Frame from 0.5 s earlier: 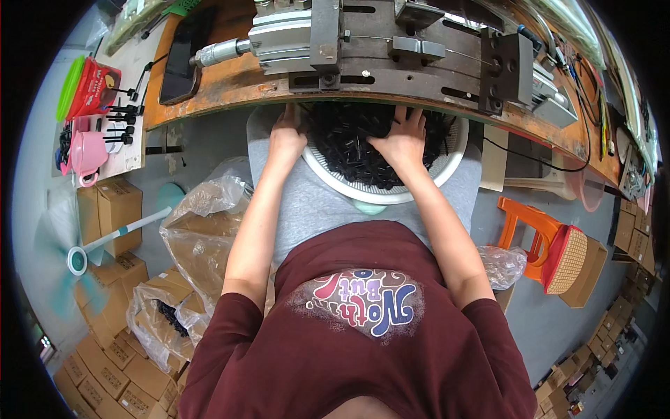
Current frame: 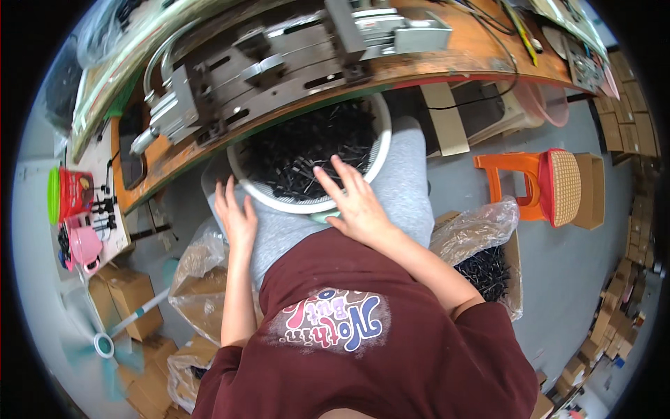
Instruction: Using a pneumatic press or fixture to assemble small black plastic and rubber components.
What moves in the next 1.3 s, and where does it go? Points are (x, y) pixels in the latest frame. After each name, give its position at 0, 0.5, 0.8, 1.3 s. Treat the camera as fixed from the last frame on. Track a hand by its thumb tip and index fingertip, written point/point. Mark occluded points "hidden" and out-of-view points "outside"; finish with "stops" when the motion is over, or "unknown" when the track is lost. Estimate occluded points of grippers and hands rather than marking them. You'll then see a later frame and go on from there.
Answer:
left hand: (245, 198)/(230, 177) (235, 185)/(228, 160) (191, 178)/(176, 160) (126, 154)/(76, 154)
right hand: (333, 216)/(319, 167) (343, 196)/(341, 169) (346, 178)/(343, 165) (363, 168)/(363, 159)

